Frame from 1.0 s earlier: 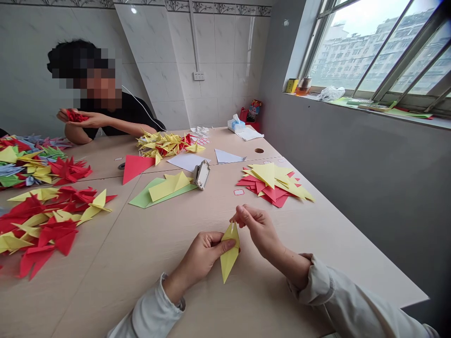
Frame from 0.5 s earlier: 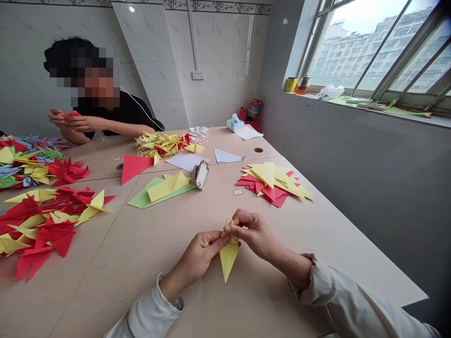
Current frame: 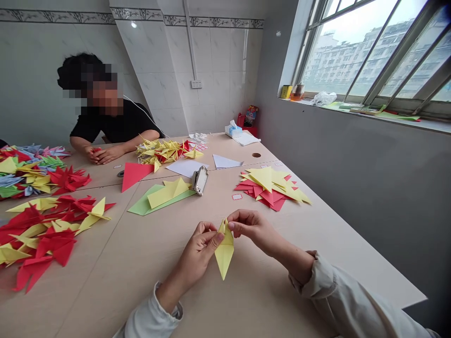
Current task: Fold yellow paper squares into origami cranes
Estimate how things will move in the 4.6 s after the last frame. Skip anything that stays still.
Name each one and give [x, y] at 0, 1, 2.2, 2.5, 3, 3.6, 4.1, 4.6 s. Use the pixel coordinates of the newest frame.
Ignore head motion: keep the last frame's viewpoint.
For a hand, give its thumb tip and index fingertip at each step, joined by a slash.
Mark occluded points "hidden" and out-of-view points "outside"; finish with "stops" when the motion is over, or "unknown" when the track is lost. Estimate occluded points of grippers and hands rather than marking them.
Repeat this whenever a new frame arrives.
yellow origami crane: [225, 252] [223, 264] [220, 258] [217, 260] [213, 249] [99, 213] stops
left hand: [224, 235]/[228, 249] [229, 242]/[234, 246] [221, 234]/[223, 229] [222, 235]/[226, 235] [217, 229]/[217, 234] [193, 217]/[189, 198] [214, 227]/[218, 213] [212, 226]/[218, 216]
right hand: [229, 225]/[228, 230] [227, 235]/[226, 242] [229, 236]/[228, 237] [231, 237]/[231, 238] [230, 239]/[229, 241] [230, 232]/[230, 236] [276, 187]/[274, 189] [270, 180]/[267, 178]

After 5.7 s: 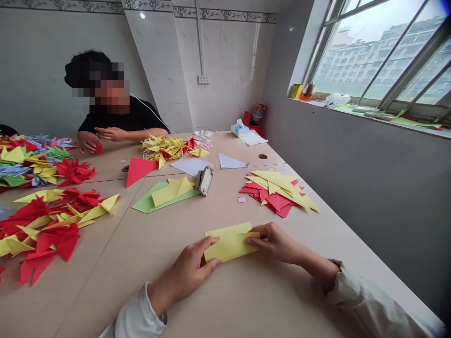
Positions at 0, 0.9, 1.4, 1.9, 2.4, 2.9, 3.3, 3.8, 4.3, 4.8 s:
folded yellow paper sheet: [230, 242] [226, 235] [227, 235] [229, 232] [230, 233] [229, 233] [228, 237] [228, 238] [232, 238] [235, 239]
left hand: [217, 258]/[224, 243] [252, 302]/[241, 238] [252, 300]/[242, 241] [250, 294]/[247, 244] [249, 293]/[247, 245] [239, 289]/[241, 251] [211, 296]/[219, 255] [208, 299]/[211, 250] [208, 302]/[216, 258] [236, 271]/[236, 243]
right hand: [249, 240]/[249, 248] [246, 232]/[246, 232] [247, 231]/[245, 219] [251, 234]/[248, 205] [254, 236]/[250, 206] [255, 247]/[240, 246] [251, 248]/[225, 253] [239, 258]/[210, 253] [293, 249]/[275, 248] [247, 247]/[241, 240]

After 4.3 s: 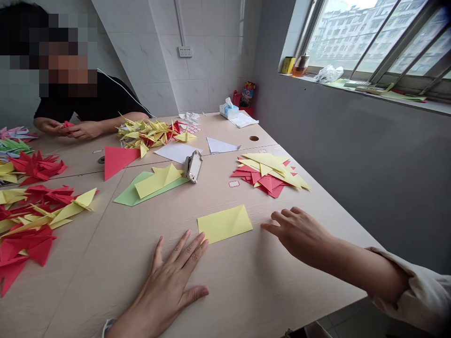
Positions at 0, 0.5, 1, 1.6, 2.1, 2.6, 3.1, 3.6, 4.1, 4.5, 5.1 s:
folded yellow paper sheet: [225, 224] [227, 225] [225, 222] [225, 214] [226, 212] [223, 213] [227, 213] [232, 212] [233, 216] [230, 215] [227, 235]
left hand: [204, 287]/[209, 245] [230, 256]/[230, 229] [216, 244]/[223, 220] [206, 224]/[206, 228] [215, 228]/[217, 223] [242, 264]/[230, 226] [222, 256]/[204, 222] [226, 260]/[215, 227] [230, 235]/[228, 223] [222, 219]/[224, 229] [221, 230]/[227, 222]
right hand: [285, 229]/[268, 229] [240, 231]/[234, 225] [228, 238]/[223, 223] [230, 220]/[236, 226] [232, 217]/[238, 223] [231, 219]/[225, 220] [225, 227]/[209, 227] [260, 220]/[252, 229] [240, 207]/[238, 191] [241, 197]/[232, 189] [237, 224]/[227, 227]

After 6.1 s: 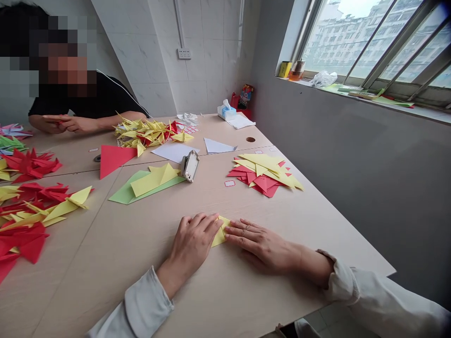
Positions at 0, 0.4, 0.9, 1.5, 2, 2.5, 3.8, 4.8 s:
folded yellow paper sheet: [221, 231] [226, 232] [225, 233] [225, 235] [220, 241] [220, 242] [222, 234] [225, 216]
left hand: [214, 231]/[223, 225] [216, 230]/[225, 224] [214, 232]/[225, 220] [216, 237]/[228, 226] [218, 238]/[230, 227] [217, 239]/[227, 225] [213, 245]/[216, 222] [215, 213]/[219, 214]
right hand: [245, 255]/[225, 241] [257, 230]/[245, 224] [246, 228]/[239, 230] [255, 225]/[244, 228] [239, 283]/[224, 227] [241, 283]/[224, 228] [240, 225]/[244, 219] [232, 207]/[231, 213]

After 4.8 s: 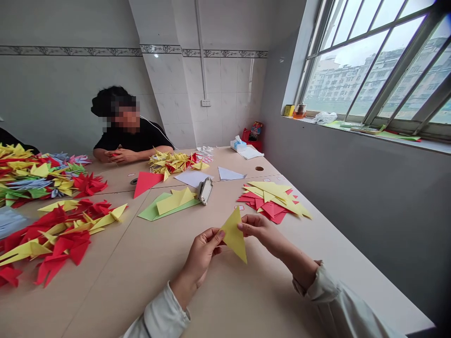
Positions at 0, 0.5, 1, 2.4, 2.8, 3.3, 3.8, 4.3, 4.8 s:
folded yellow paper sheet: [234, 235] [229, 229] [230, 231] [230, 231] [232, 233] [229, 241] [228, 248] [227, 248] [235, 233]
left hand: [225, 231]/[229, 233] [219, 229]/[222, 231] [220, 231]/[220, 231] [219, 232]/[222, 228] [220, 232]/[224, 232] [221, 234]/[227, 234] [228, 242]/[232, 235] [232, 245]/[231, 238] [230, 236]/[227, 238]
right hand: [240, 225]/[239, 232] [236, 227]/[235, 236] [237, 236]/[234, 233] [235, 238]/[227, 236] [242, 237]/[236, 215] [243, 240]/[231, 222] [239, 240]/[230, 224] [232, 241]/[239, 246] [242, 223]/[252, 233]

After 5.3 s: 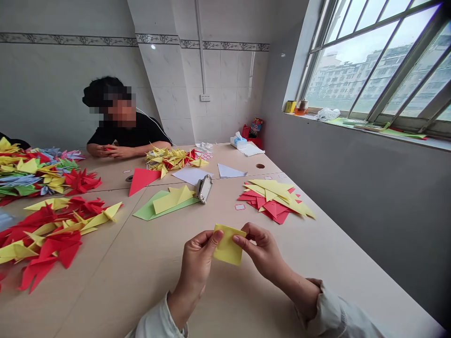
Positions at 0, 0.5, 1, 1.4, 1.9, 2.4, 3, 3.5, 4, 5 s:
folded yellow paper sheet: [228, 245] [227, 244] [228, 237] [226, 231] [233, 243] [233, 242] [239, 252] [237, 263] [217, 234] [228, 229]
left hand: [221, 232]/[224, 239] [218, 231]/[218, 240] [233, 242]/[236, 236] [230, 238]/[232, 232] [238, 247]/[240, 240] [219, 232]/[221, 244] [235, 249]/[226, 260] [228, 243]/[227, 253] [205, 224]/[205, 229] [226, 239]/[227, 241]
right hand: [236, 236]/[244, 247] [234, 236]/[244, 245] [235, 242]/[236, 243] [228, 247]/[229, 250] [235, 239]/[235, 234] [237, 237]/[245, 239] [238, 236]/[238, 244] [234, 245]/[238, 252] [255, 216]/[259, 222] [239, 246]/[236, 232]

